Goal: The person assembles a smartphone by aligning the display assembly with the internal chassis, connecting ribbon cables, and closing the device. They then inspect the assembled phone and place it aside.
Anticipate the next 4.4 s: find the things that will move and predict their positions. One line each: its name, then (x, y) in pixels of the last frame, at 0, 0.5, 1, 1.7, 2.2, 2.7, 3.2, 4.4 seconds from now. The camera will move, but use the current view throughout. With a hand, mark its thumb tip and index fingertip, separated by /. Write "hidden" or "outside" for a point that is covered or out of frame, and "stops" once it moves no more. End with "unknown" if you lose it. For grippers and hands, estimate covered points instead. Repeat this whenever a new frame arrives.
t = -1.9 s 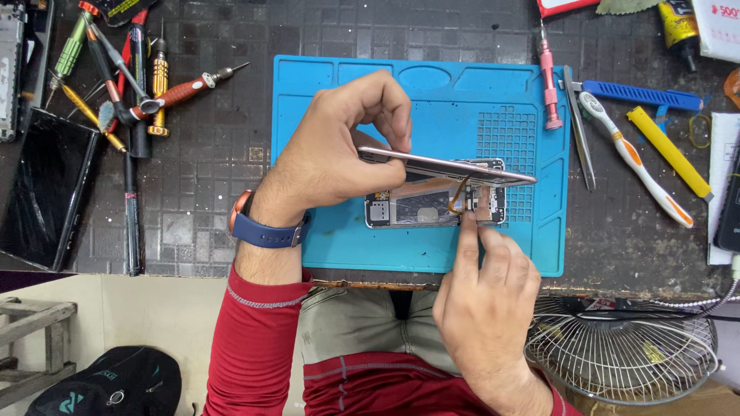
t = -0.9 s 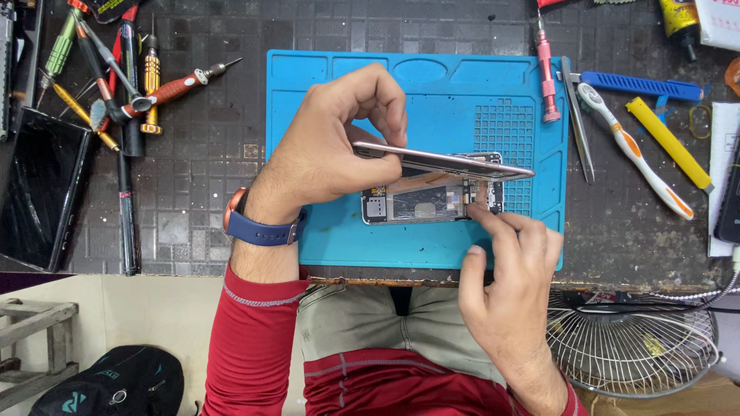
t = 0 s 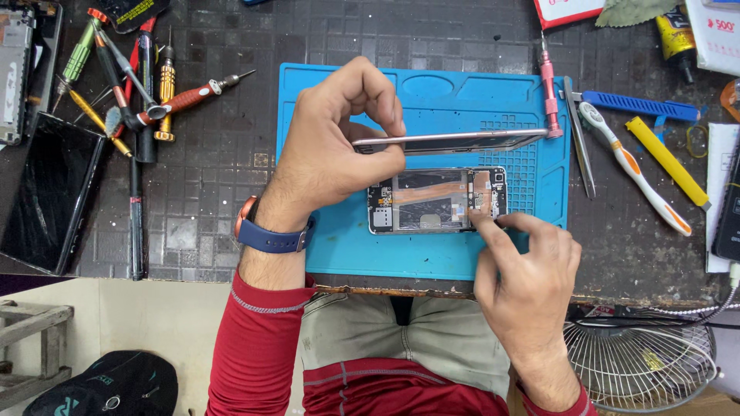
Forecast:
rose-gold phone back cover: (450, 142) (445, 140) (446, 149) (466, 179) stops
left hand: (398, 145)/(384, 117) (396, 146)/(381, 117) (398, 151)/(388, 125) (416, 187)/(414, 166) stops
right hand: (493, 249)/(478, 215) (475, 243)/(483, 196) (473, 240)/(478, 191) (495, 228)/(517, 217) (489, 223)/(506, 212) (487, 226)/(494, 217) (479, 223)/(482, 213) (487, 237)/(480, 220)

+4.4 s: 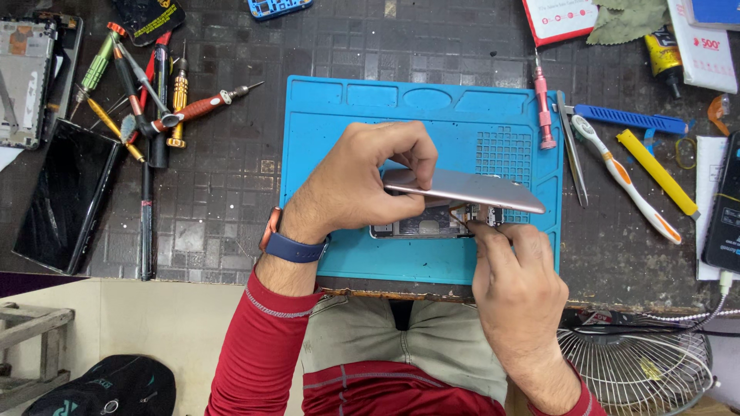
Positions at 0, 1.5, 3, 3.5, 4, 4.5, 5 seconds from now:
right hand: (485, 244)/(478, 227) (507, 257)/(476, 228) (468, 236)/(480, 228) (480, 237)/(477, 222) (485, 242)/(477, 225) (473, 231)/(485, 224) (470, 232)/(480, 222)

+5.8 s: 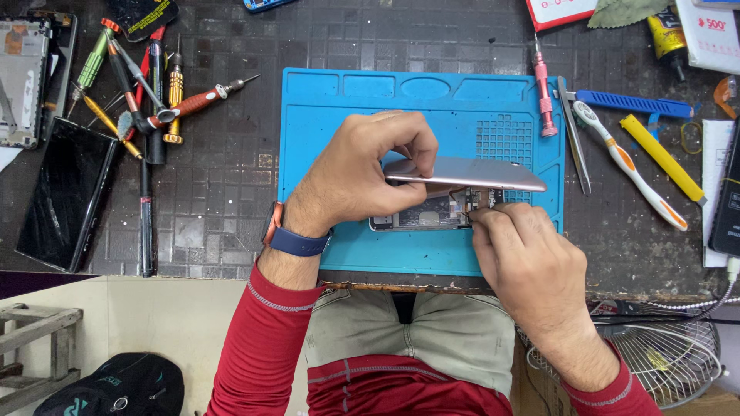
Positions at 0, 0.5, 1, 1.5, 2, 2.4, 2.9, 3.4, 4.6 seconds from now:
right hand: (477, 227)/(483, 218) (474, 227)/(484, 219) (353, 291)/(323, 266) (314, 265)/(274, 247) (317, 267)/(271, 245) (318, 266)/(270, 241) (390, 245)/(392, 218) (486, 207)/(502, 198) (498, 214)/(505, 205)

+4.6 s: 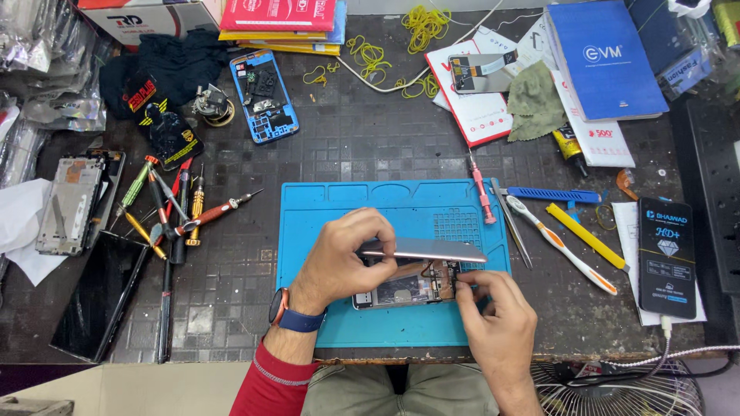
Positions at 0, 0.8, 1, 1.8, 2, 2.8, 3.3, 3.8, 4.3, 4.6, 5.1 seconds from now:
left hand: (387, 256)/(383, 247) (389, 249)/(393, 233) (389, 249)/(393, 231) (392, 255)/(390, 242) (393, 258)/(391, 246) (390, 255)/(393, 242) (392, 255)/(392, 244) (392, 256)/(392, 244) (392, 255)/(392, 243) (397, 262)/(392, 248) (399, 263)/(393, 249)
right hand: (461, 286)/(465, 277) (445, 301)/(451, 293) (449, 298)/(455, 290) (452, 309)/(456, 299) (450, 305)/(455, 297) (451, 288)/(462, 274) (449, 273)/(456, 267) (451, 288)/(463, 288) (447, 300)/(451, 293) (442, 303)/(445, 292) (441, 306)/(442, 295)

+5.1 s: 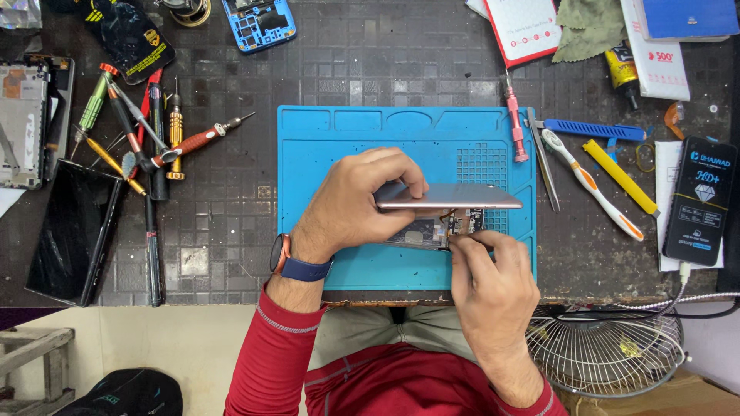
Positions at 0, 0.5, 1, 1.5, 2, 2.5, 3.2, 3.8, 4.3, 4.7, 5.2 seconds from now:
right hand: (457, 249)/(461, 239) (461, 253)/(459, 239) (468, 238)/(486, 230) (472, 239)/(486, 231) (466, 242)/(474, 237) (456, 251)/(460, 243) (452, 250)/(458, 242) (452, 261)/(456, 252) (456, 263)/(456, 244) (454, 268)/(455, 247) (462, 273)/(456, 242)

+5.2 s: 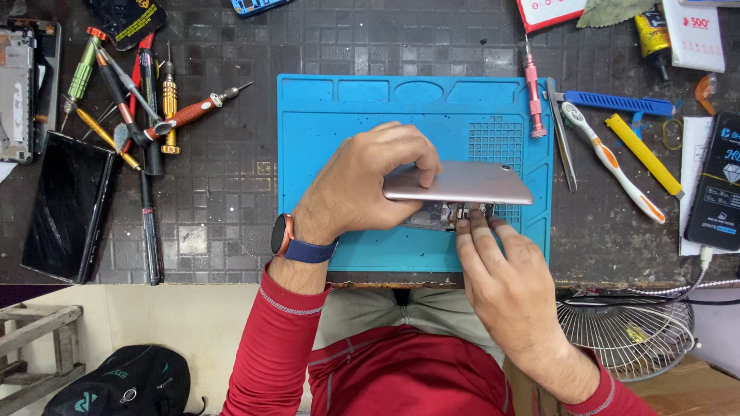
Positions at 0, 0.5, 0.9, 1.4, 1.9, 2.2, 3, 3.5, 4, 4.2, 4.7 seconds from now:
right hand: (470, 255)/(465, 223) (481, 253)/(465, 221) (474, 261)/(466, 221) (481, 270)/(468, 220) (465, 265)/(472, 220) (469, 264)/(466, 221) (479, 260)/(471, 221) (474, 270)/(466, 223) (481, 258)/(469, 220) stops

